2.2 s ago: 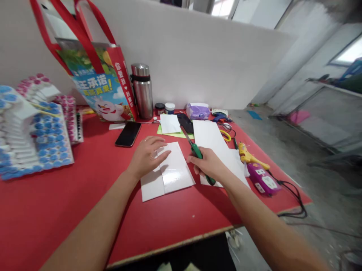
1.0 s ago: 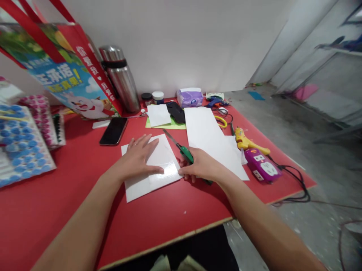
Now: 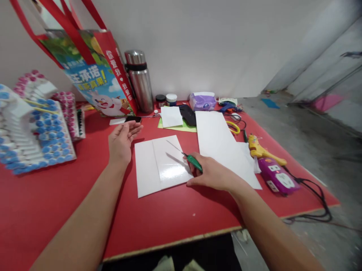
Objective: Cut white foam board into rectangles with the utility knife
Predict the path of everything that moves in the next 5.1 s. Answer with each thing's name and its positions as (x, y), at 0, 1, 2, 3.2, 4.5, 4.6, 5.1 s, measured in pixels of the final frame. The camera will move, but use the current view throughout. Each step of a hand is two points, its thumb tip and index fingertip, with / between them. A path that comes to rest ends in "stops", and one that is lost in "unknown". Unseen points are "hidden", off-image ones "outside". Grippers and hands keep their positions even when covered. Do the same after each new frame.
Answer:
green utility knife: (194, 162) (194, 164) (201, 157) (199, 158) (196, 160) stops
left hand: (128, 122)/(135, 123) (167, 148)/(169, 139) (185, 196)/(184, 152) (188, 179)/(180, 156) (181, 171)/(176, 145) stops
right hand: (188, 184)/(191, 169) (187, 182)/(185, 168) (196, 170)/(194, 161) (193, 175)/(190, 165) (193, 178)/(196, 170) stops

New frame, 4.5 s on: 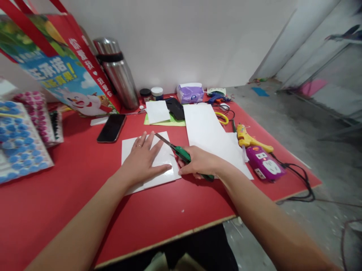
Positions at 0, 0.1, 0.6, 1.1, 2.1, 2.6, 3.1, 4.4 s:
green utility knife: (183, 154) (183, 155) (183, 154) (185, 153) (182, 156) (184, 155) (179, 144) (175, 134)
left hand: (169, 167)/(163, 141) (169, 166)/(163, 141) (170, 165)/(163, 141) (170, 162)/(163, 139) (170, 161)/(162, 140) (168, 157)/(163, 139) (163, 150)/(163, 138) (163, 150)/(165, 139)
right hand: (180, 174)/(183, 165) (181, 174)/(183, 165) (180, 173)/(182, 164) (180, 171)/(180, 161) (176, 179)/(181, 165) (177, 171)/(183, 162) (173, 148)/(171, 132) (171, 133)/(172, 132)

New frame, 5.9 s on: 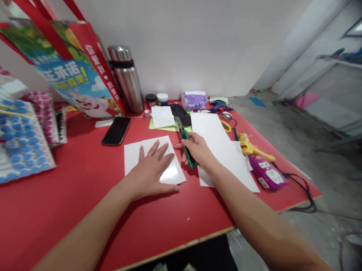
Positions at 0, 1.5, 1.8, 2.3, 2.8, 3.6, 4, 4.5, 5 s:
green utility knife: (185, 139) (183, 140) (182, 139) (183, 140) (183, 140) (183, 140) (184, 137) (177, 148) (175, 152)
right hand: (182, 140)/(183, 136) (179, 142)/(181, 137) (179, 142)/(180, 137) (179, 143)/(180, 137) (178, 143)/(180, 138) (178, 142)/(180, 139) (181, 140)/(181, 130) (173, 151)/(167, 143) (170, 150)/(166, 149)

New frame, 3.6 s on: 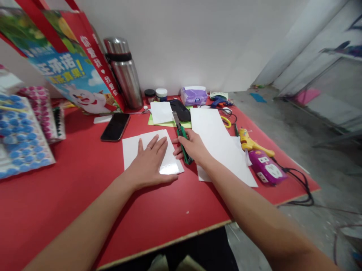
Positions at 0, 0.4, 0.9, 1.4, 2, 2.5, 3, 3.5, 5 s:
green utility knife: (182, 135) (183, 133) (176, 143) (174, 147) (177, 149) (183, 164) (193, 187) (205, 220) (343, 205)
thin white foam strip: hidden hidden hidden hidden hidden hidden hidden (176, 150) (335, 268)
left hand: (176, 174)/(170, 142) (165, 151)/(164, 141) (162, 143)/(161, 138) (163, 144)/(165, 139) (163, 143)/(164, 137) (163, 143)/(164, 138) (164, 144)/(163, 138) (164, 144)/(164, 139) (163, 144)/(165, 133)
right hand: (177, 137)/(180, 134) (180, 135)/(181, 125) (172, 146)/(166, 138) (169, 145)/(166, 144) (171, 148)/(168, 147) (179, 163)/(176, 162) (192, 192)/(183, 168) (216, 233)/(193, 188) (325, 223)/(339, 220)

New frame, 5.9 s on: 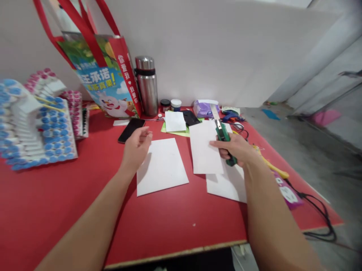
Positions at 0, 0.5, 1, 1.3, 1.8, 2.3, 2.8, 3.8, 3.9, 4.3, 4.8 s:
green utility knife: (223, 135) (200, 140) (216, 134) (207, 137) (203, 142) (202, 146) (216, 142) (207, 139) (200, 141) (200, 141) (193, 144)
glossy white rectangular board: (205, 147) (206, 154) (210, 154) (210, 154) (210, 154) (210, 154) (207, 153) (192, 154) (186, 157) (178, 159) (178, 160)
square white foam board: (161, 165) (165, 170) (175, 141) (171, 131) (166, 160) (169, 162) (166, 161) stops
left hand: (152, 134)/(150, 129) (164, 146)/(155, 143) (141, 126)/(144, 125) (158, 137)/(155, 132) (154, 140)/(151, 130) (156, 141)/(155, 134) (132, 125)/(144, 127) (129, 126)/(138, 126) (131, 127)/(140, 127) (189, 188)/(185, 148) (183, 190)/(188, 157)
right hand: (206, 144)/(218, 142) (193, 149)/(198, 147) (196, 138)/(207, 138) (192, 137)/(202, 141) (190, 153)/(194, 151) (194, 155)/(200, 156) (208, 152)/(218, 149) (196, 144)/(202, 145) (189, 148)/(194, 147) (193, 147)/(195, 149) (188, 152)/(186, 144)

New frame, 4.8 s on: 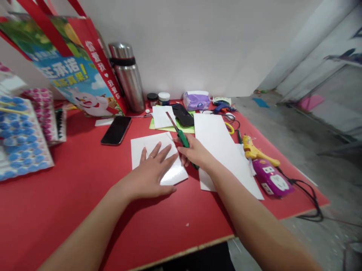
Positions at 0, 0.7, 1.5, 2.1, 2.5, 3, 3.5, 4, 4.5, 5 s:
left hand: (175, 189)/(179, 154) (173, 183)/(173, 153) (127, 131)/(128, 126) (175, 166)/(165, 140) (179, 185)/(172, 146) (178, 182)/(172, 146) (179, 181)/(172, 146) (178, 180)/(172, 146) (171, 179)/(171, 146) unknown

